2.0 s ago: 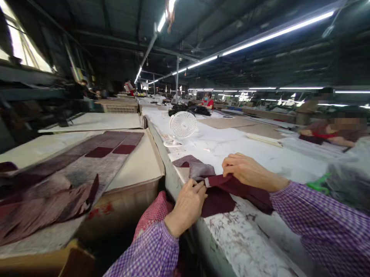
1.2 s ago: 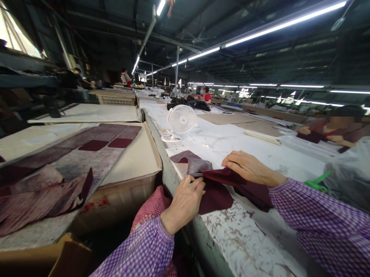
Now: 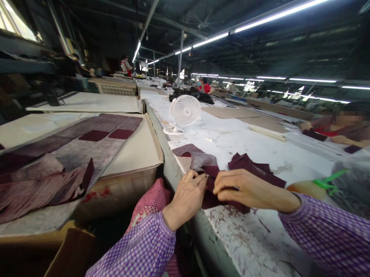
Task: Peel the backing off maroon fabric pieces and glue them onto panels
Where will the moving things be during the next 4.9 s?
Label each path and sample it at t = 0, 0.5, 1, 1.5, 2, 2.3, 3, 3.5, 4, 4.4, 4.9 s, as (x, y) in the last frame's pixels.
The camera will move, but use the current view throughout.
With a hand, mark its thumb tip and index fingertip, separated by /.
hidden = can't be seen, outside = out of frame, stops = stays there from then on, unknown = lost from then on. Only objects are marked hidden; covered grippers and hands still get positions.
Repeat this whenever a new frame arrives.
maroon fabric piece: (217, 192) (227, 197) (229, 197) (220, 198) (220, 201) (217, 198) (216, 198) (214, 197) (212, 207) (202, 223) (215, 226)
left hand: (207, 184)/(210, 182) (206, 184)/(212, 180) (204, 192)/(213, 182) (174, 155)/(175, 157) (219, 172)/(218, 169) (215, 166)/(218, 167) (226, 167)/(222, 172) (218, 162)/(217, 167) (220, 170)/(218, 174) (217, 168)/(216, 172) (215, 163)/(214, 167)
right hand: (223, 189)/(223, 198) (231, 178)/(233, 180) (227, 169)/(228, 174) (227, 173)/(229, 178) (226, 173)/(227, 178) (226, 172)/(228, 177) (224, 171)/(227, 178) (223, 172)/(225, 177) (216, 209)/(219, 216) (211, 274)/(217, 271) outside

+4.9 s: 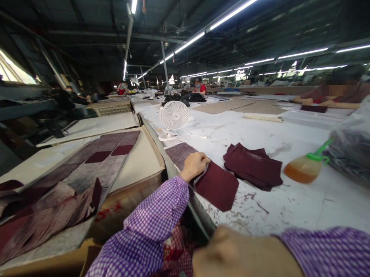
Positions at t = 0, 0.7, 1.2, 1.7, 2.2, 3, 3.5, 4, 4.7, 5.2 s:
maroon fabric piece: (210, 220) (226, 222) (225, 213) (245, 198) (232, 222) (249, 230) (256, 252) (272, 270) (250, 254) (248, 252)
left hand: (207, 161)/(207, 165) (207, 164)/(205, 151) (189, 149)/(192, 152) (186, 160)/(192, 161) (192, 158)/(199, 163) (239, 195)/(239, 191) (241, 202)/(241, 203) (255, 215)/(252, 221) (236, 207)/(241, 210) (236, 206)/(241, 207)
right hand: (197, 273)/outside (214, 192)/(221, 190) (217, 186)/(222, 186) (229, 161)/(230, 166) (225, 183)/(227, 185) (238, 191)/(242, 194) (248, 201)/(245, 198) (276, 220)/(256, 210) (254, 199)/(247, 199) (254, 200)/(248, 202)

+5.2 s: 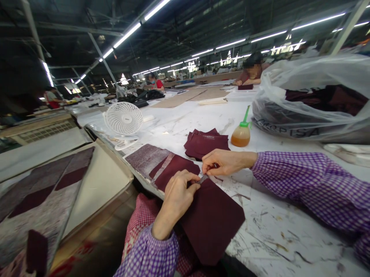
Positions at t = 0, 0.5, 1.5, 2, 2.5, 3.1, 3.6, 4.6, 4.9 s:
maroon fabric piece: (211, 218) (211, 217) (212, 216) (215, 219) (213, 219) (210, 221) (207, 224) (211, 222) (211, 218)
left hand: (197, 184)/(201, 183) (197, 183)/(201, 180) (198, 183)/(201, 186) (200, 188)/(200, 185) (187, 193)/(193, 193) (177, 202)/(183, 201) (165, 209)/(168, 210) (175, 201)/(180, 204) (174, 200)/(179, 203)
right hand: (209, 173)/(206, 176) (207, 173)/(206, 176) (213, 173)/(201, 175) (209, 181)/(199, 182) (208, 181)/(199, 185) (211, 186)/(189, 191) (209, 187)/(183, 195) (208, 185)/(186, 193) (204, 181)/(194, 180)

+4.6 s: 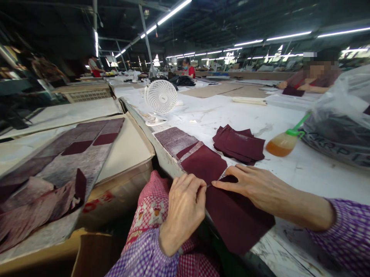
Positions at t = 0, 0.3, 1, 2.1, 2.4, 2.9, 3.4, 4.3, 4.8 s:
maroon fabric piece: (238, 215) (239, 213) (249, 202) (245, 208) (245, 208) (244, 207) (246, 208) (241, 142) (243, 142)
left hand: (204, 185)/(208, 190) (204, 184)/(209, 188) (211, 181)/(215, 186) (201, 181)/(204, 180) (210, 183)/(212, 188) (204, 186)/(210, 190) (202, 180)/(207, 178) (205, 182)/(207, 181) (189, 149)/(194, 153)
right hand: (240, 181)/(213, 182) (235, 177)/(223, 173) (237, 172)/(224, 173) (233, 182)/(214, 183) (233, 182)/(214, 183) (235, 183)/(214, 184) (231, 184)/(218, 173) (209, 148)/(204, 135) (213, 155)/(199, 142)

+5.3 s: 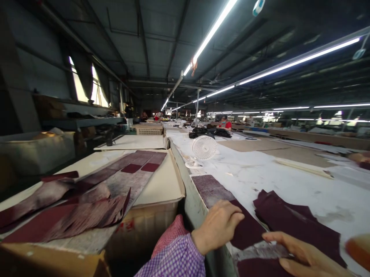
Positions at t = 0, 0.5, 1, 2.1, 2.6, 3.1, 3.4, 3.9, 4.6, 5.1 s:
maroon fabric piece: (266, 263) (283, 263) outside outside outside outside outside outside outside outside
left hand: (243, 218)/(246, 219) (275, 253)/(276, 247) (264, 247)/(272, 251) (263, 244)/(274, 252) (264, 249)/(272, 261) (246, 244)/(249, 254) (244, 247)/(249, 253) (228, 238)/(234, 241) (225, 233)/(231, 239) (225, 209)/(224, 207)
right hand: (277, 256)/(260, 237) (280, 257)/(265, 245) (294, 249)/(284, 250) (285, 251)/(280, 254) (302, 263)/(280, 252) (292, 266)/(267, 255) (290, 271)/(255, 252) (285, 262)/(244, 247) (265, 251)/(232, 241) (260, 249)/(262, 250)

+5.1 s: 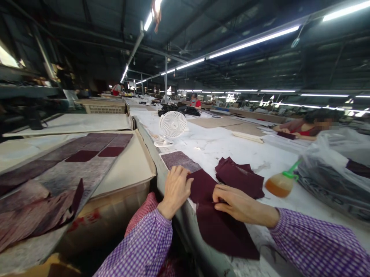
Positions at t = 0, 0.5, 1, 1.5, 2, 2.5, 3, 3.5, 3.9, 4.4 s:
maroon fabric piece: (224, 229) (240, 180) (249, 178) stops
maroon fabric piece: (202, 184) (202, 184) (200, 187) (206, 178) (220, 175) (241, 171) (210, 224) (218, 225) (226, 239) (231, 232)
left hand: (192, 179)/(191, 178) (205, 202)/(205, 203) (196, 182)/(198, 188) (196, 191)/(197, 187) (195, 190)/(195, 190) (205, 187)/(204, 195) (220, 202)/(215, 192) (217, 207)/(215, 189) (212, 201)/(216, 193) (224, 198)/(224, 193)
right hand: (218, 203)/(219, 203) (243, 166)/(238, 164) (200, 187)/(202, 190) (208, 168)/(213, 173) unknown

